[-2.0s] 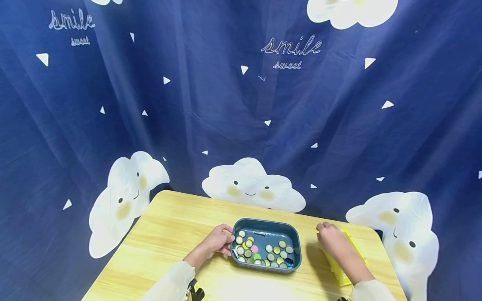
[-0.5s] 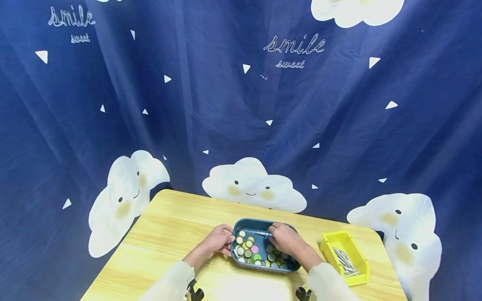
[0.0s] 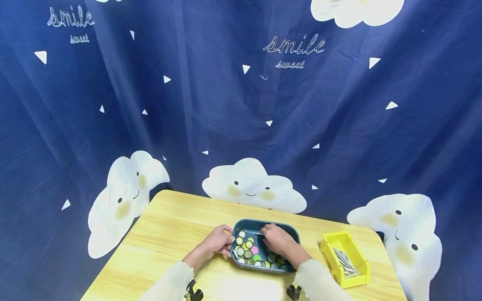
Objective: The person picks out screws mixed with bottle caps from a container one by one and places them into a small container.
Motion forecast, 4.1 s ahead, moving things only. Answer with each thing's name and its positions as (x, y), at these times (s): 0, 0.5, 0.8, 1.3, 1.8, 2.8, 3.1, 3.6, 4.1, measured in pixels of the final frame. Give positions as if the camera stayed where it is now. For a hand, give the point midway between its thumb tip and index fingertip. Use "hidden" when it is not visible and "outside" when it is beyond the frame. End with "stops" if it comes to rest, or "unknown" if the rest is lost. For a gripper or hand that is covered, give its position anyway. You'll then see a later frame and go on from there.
long silver screw: (260, 234) hidden hidden hidden hidden (303, 245) (320, 247) (337, 250) hidden
right hand: (262, 239) (259, 237) (259, 237) (264, 238) (273, 241) (305, 246) (320, 248) (337, 252) unknown

